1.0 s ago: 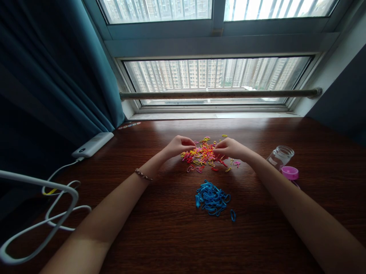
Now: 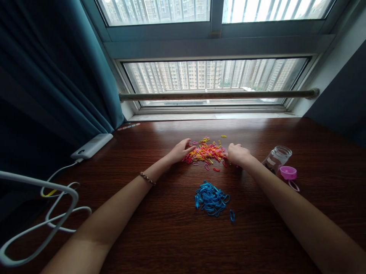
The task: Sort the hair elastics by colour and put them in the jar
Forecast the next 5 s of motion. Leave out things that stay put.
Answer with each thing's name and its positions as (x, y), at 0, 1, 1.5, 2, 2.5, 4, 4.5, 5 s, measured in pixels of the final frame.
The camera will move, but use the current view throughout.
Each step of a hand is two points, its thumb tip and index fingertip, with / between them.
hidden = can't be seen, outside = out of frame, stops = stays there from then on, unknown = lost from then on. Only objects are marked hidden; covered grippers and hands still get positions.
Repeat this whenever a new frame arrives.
left hand: (196, 148)/(194, 141) (197, 147)/(200, 145) (198, 160)/(200, 147) (196, 146)/(197, 144) (193, 142)/(194, 141) (189, 147)/(190, 147) (191, 155)/(193, 154) (194, 157)/(196, 162)
right hand: (223, 154)/(230, 150) (206, 139)/(203, 138) (207, 162)/(202, 154) (208, 139)/(207, 137) (210, 139)/(210, 139) (216, 145)/(213, 147) (217, 162)/(220, 170) (219, 162)/(215, 165)

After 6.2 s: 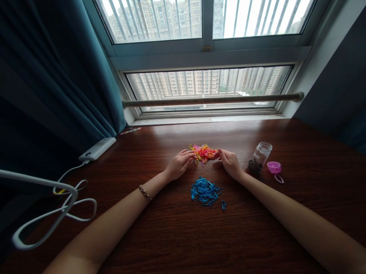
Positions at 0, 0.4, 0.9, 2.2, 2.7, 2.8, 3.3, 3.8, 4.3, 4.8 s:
left hand: (192, 160)/(198, 157) (197, 163)/(202, 154) (193, 156)/(193, 148) (195, 162)/(199, 153) (193, 160)/(198, 152) (192, 158)/(196, 151) (187, 154)/(190, 152) (188, 155)/(190, 154) (191, 161)/(194, 161) (193, 164)/(199, 159)
right hand: (219, 151)/(215, 158) (206, 165)/(202, 154) (211, 156)/(211, 148) (208, 163)/(202, 155) (212, 156)/(207, 148) (214, 154)/(208, 147) (219, 150)/(215, 156) (221, 149)/(215, 153) (221, 148)/(215, 155) (211, 158)/(204, 160)

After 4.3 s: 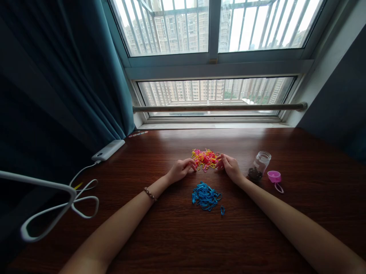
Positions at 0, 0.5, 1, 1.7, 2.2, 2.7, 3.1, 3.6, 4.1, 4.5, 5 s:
small clear jar: (259, 167) (259, 167) (259, 167) (259, 167) (260, 164) (258, 172) (257, 177) (223, 195) (249, 178) (264, 177) (263, 178)
left hand: (194, 166)/(197, 166) (195, 168)/(202, 164) (196, 169)/(202, 165) (190, 162)/(191, 166) (190, 161)/(181, 170) (191, 163)/(183, 172) (195, 170)/(191, 175) (208, 205)/(215, 182) (202, 199)/(208, 181) (200, 195)/(202, 182) (198, 200)/(202, 188)
right hand: (222, 155)/(217, 161) (213, 164)/(206, 166) (213, 164)/(206, 166) (242, 163)/(240, 154) (254, 173)/(270, 157) (250, 183)/(261, 165) (253, 188)/(269, 168) (223, 205)/(222, 185) (242, 188)/(243, 178) (257, 187)/(255, 175) (257, 213)/(259, 200)

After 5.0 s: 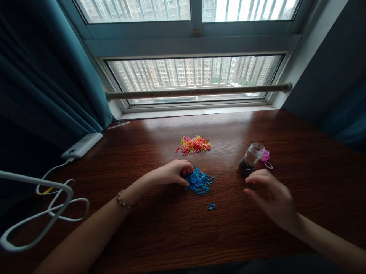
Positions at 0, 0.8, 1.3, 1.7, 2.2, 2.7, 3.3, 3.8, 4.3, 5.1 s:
small bunch of blue hair elastics: hidden hidden (205, 172) (210, 168) (262, 139) (254, 146) (247, 162) stops
left hand: (189, 186)/(192, 175) (196, 176)/(197, 173) (197, 179)/(201, 171) (196, 176)/(197, 171) (196, 181)/(195, 173) (195, 179)/(195, 176) (195, 179)/(195, 176) (195, 179)/(195, 178) (196, 177)/(196, 178) (187, 189)/(188, 179)
right hand: (246, 192)/(248, 179) (204, 175)/(201, 175) (209, 171)/(204, 172) (212, 167)/(207, 168) (264, 138)/(262, 137) (257, 144)/(253, 145) (258, 145)/(253, 145) (262, 140)/(256, 141) (262, 142)/(256, 142) (214, 202)/(210, 205)

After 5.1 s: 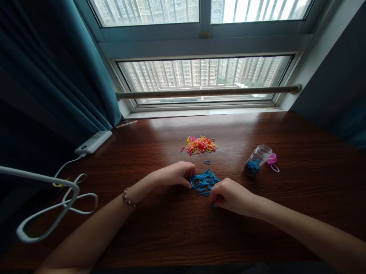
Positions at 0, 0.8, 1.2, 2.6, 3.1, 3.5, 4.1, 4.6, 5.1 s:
small bunch of blue hair elastics: hidden (201, 168) (203, 158) (267, 144) (267, 147) (258, 163) hidden hidden hidden
small bunch of blue hair elastics: hidden hidden hidden hidden hidden hidden (210, 178) (215, 177) (239, 160)
left hand: (192, 188)/(193, 178) (200, 171)/(198, 171) (202, 164)/(202, 161) (266, 147)/(269, 148) (265, 146)/(268, 148) (266, 145)/(267, 145) (213, 152)/(213, 151) (201, 156)/(202, 156) (201, 156)/(202, 156)
right hand: (218, 202)/(215, 205) (212, 177)/(210, 176) (211, 188)/(210, 179) (209, 186)/(207, 183) (209, 186)/(207, 182) (210, 184)/(208, 185) (214, 177)/(211, 178) (219, 175)/(217, 178) (250, 161)/(243, 162)

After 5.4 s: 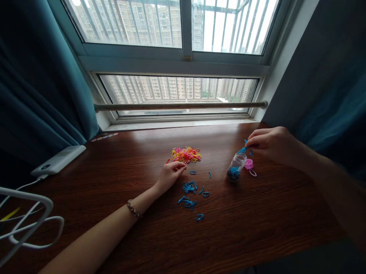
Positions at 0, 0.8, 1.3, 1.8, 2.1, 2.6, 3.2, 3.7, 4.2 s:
pile of blue hair elastics: (190, 194) (190, 194) (190, 194) (190, 194) (190, 194) (189, 194) (190, 196) (187, 205) (187, 205)
small bunch of blue hair elastics: (243, 149) (237, 159) (234, 169) stops
left hand: (186, 167)/(187, 168) (187, 168)/(187, 168) (187, 168)/(187, 168) (187, 169)/(189, 169) (191, 177)/(197, 172) (188, 195)/(194, 179) (190, 190)/(190, 190) (190, 189)/(191, 188) (178, 202)/(187, 184)
right hand: (248, 148)/(246, 150) (242, 154)/(241, 158) (242, 155)/(242, 158) (238, 155)/(235, 156) (208, 191)/(205, 176) (200, 192)/(196, 184) (198, 189)/(194, 180) (193, 190)/(191, 188) (200, 192)/(196, 192)

